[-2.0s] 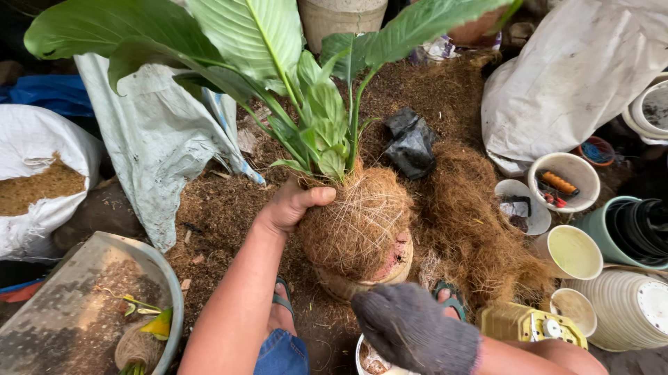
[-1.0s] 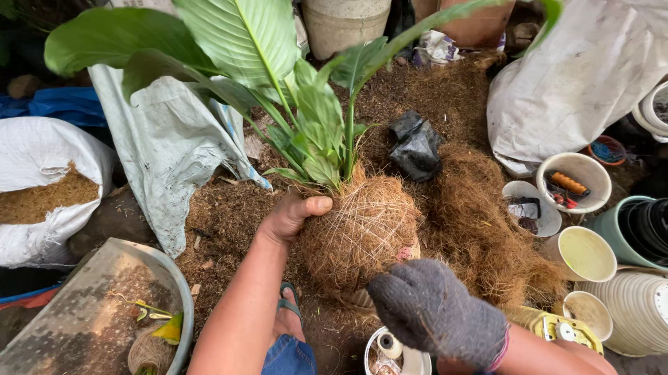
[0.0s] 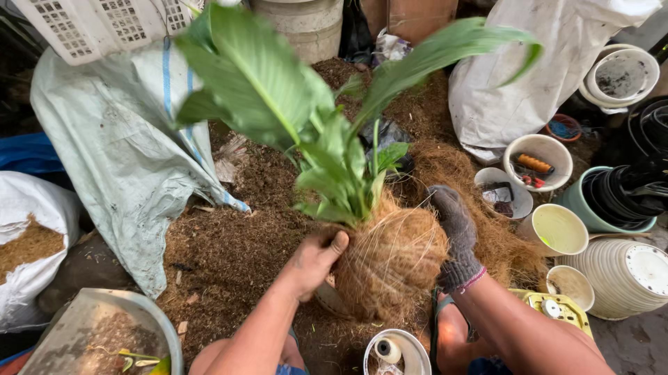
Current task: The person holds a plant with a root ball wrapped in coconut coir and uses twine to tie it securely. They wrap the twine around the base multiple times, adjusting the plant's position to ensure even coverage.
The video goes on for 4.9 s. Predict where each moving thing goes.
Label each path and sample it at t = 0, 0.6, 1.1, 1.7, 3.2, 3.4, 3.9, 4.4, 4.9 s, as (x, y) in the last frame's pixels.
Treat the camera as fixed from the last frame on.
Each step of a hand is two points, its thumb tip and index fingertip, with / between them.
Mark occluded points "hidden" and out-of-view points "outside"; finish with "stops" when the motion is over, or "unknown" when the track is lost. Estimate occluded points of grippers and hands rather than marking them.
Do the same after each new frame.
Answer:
leafy plant with coir-wrapped root ball: (378, 237) (381, 253) (348, 213) (332, 208) (310, 198) (309, 201) (315, 201) (336, 223) (357, 255)
thin white twine: (415, 206) (405, 202) (367, 277) (350, 272) (357, 231) (333, 249) (331, 330) (361, 255) (375, 222)
left hand: (346, 240)/(354, 240) (360, 261)/(367, 227) (323, 214)/(338, 186) (328, 201)/(323, 189) (288, 187)/(285, 173) (289, 191)/(288, 178) (307, 189)/(300, 193) (335, 209)/(329, 199) (361, 237)/(360, 221)
right hand: (438, 194)/(429, 190) (411, 194)/(407, 190) (366, 287)/(356, 280) (375, 306)/(364, 293) (380, 232)/(371, 227) (369, 253)/(350, 249) outside/(375, 358) (391, 281)/(371, 256) (388, 223)/(379, 207)

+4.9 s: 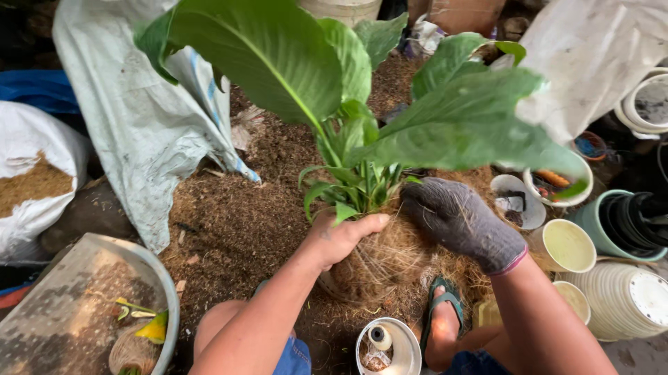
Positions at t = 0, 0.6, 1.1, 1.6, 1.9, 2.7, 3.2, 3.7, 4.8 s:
leafy plant with coir-wrapped root ball: (376, 240) (399, 246) (381, 211) (367, 215) (385, 238) (386, 256) (356, 196) (385, 253) (379, 235)
thin white twine: (399, 208) (425, 211) (385, 267) (391, 222) (403, 221) (403, 228) (364, 262) (404, 222) (424, 206)
left hand: (384, 222)/(381, 206) (384, 246)/(385, 207) (351, 217)/(363, 178) (359, 210)/(355, 179) (366, 234)/(378, 201) (364, 253)/(383, 217) (339, 190)/(340, 164) (374, 249)/(389, 222) (363, 228)/(351, 213)
right hand: (413, 211)/(405, 194) (429, 193)/(421, 178) (365, 260)/(365, 258) (404, 240)/(395, 227) (402, 196)/(395, 190) (406, 195)/(400, 186) (378, 302)/(372, 294) (414, 194)/(412, 192) (443, 194)/(432, 191)

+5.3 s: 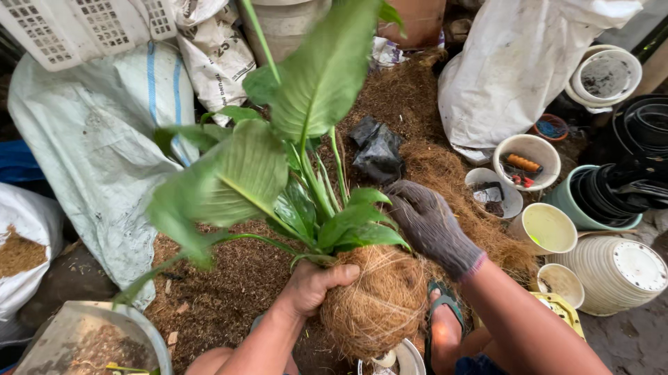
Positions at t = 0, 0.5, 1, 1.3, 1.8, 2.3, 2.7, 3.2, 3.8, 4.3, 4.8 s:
leafy plant with coir-wrapped root ball: (365, 279) (338, 223) (351, 257) (351, 246) (350, 257) (341, 235) (350, 255) (329, 230) (354, 272) (329, 234) (330, 242)
thin white twine: (388, 214) (354, 275) (376, 232) (383, 266) (383, 224) (343, 296) (369, 240) (360, 284) (371, 246) (347, 282) (354, 296)
left hand: (353, 275)/(358, 241) (318, 223)/(327, 201) (346, 251)/(350, 224) (343, 240)/(346, 227) (355, 250)/(355, 239) (334, 223)/(332, 207) (356, 246)/(353, 227) (313, 226)/(320, 198) (334, 264)/(345, 225) (308, 230)/(322, 196) (308, 237)/(325, 200)
right hand: (391, 207)/(387, 199) (360, 281)/(356, 274) (384, 201)/(376, 181) (362, 278)/(345, 254) (394, 230)/(392, 216) (350, 323)/(346, 313) (383, 243)/(377, 228) (371, 298)/(362, 290) (363, 209)/(360, 206) (365, 321)/(350, 304) (359, 302)/(335, 291)

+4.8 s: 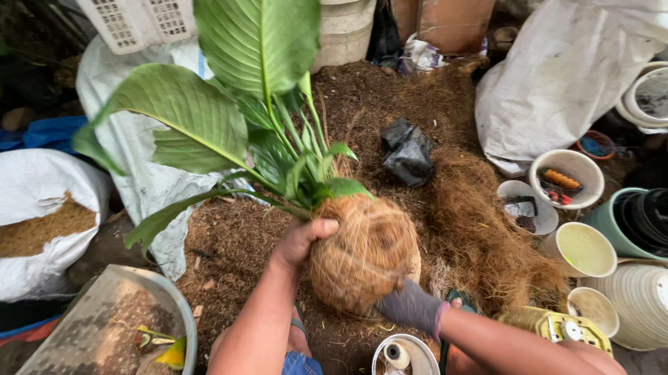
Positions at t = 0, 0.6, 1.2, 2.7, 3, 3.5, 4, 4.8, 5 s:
leafy plant with coir-wrapped root ball: (355, 234) (370, 254) (360, 257) (369, 221) (336, 200) (363, 239) (367, 223) (349, 218) (340, 215)
thin white twine: (371, 292) (390, 231) (404, 218) (411, 256) (372, 247) (386, 225) (382, 280) (382, 272) (375, 267)
left hand: (335, 227)/(352, 193) (346, 248)/(372, 205) (343, 246)/(368, 206) (335, 217)/(358, 205) (311, 181)/(339, 182) (370, 227)/(353, 207) (346, 216)/(357, 188) (323, 200)/(351, 204) (320, 194)/(341, 201)
right hand: (375, 298)/(352, 285) (381, 224)/(375, 215) (408, 197)/(403, 197) (385, 239)/(386, 237) (377, 267)/(381, 267) (404, 239)/(395, 223) (378, 284)/(384, 290) (389, 273)/(383, 268) (397, 301)/(391, 287)

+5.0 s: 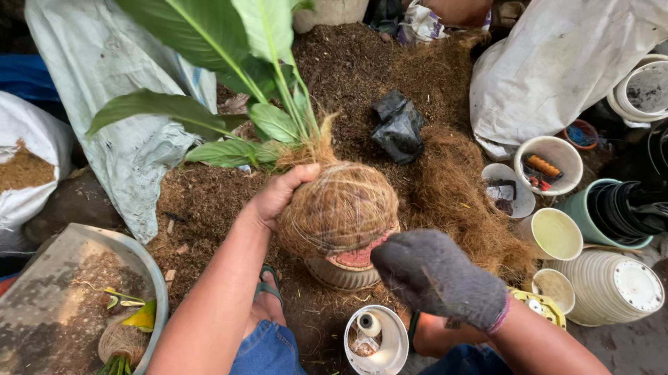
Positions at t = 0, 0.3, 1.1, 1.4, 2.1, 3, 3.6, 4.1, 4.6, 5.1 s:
leafy plant with coir-wrapped root ball: (332, 190) (361, 228) (364, 225) (366, 215) (376, 173) (378, 169) (391, 200) (374, 176) (370, 174) (364, 172)
thin white twine: (365, 245) (395, 189) (381, 196) (401, 243) hidden hidden hidden hidden hidden hidden
left hand: (312, 167)/(334, 175) (352, 205)/(363, 206) (363, 212)/(367, 182) (347, 197)/(366, 169) (317, 152)/(332, 130) (316, 160)/(327, 161) (361, 161)/(370, 167) (337, 148)/(359, 144) (323, 162)/(355, 154) (319, 171)/(343, 157)
right hand: (386, 279)/(380, 266) (400, 176)/(396, 168) (396, 186)/(393, 176) (386, 215)/(380, 204) (434, 159)/(395, 153) (439, 142)/(386, 149) (427, 152)/(400, 155) (412, 165)/(411, 138) (377, 193)/(405, 140) (378, 187)/(416, 146)

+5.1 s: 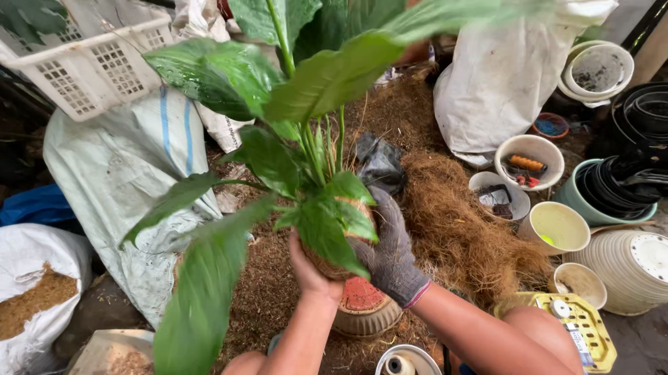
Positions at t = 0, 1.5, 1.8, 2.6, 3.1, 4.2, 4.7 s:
leafy plant with coir-wrapped root ball: (334, 221) (345, 220) (353, 222) (330, 193) (330, 213) (340, 223) (356, 215)
left hand: (293, 229)/(316, 210) (291, 216)/(307, 191) (284, 214)/(321, 197) (270, 208)/(303, 187) (281, 216)/(315, 200) (298, 214)/(331, 206) (297, 217)/(333, 222)
right hand: (346, 233)/(373, 188) (407, 191)/(363, 191) (382, 199)/(370, 207) (379, 193)/(368, 179) (375, 201)/(371, 185) (404, 174)/(369, 186) (401, 179)/(366, 189)

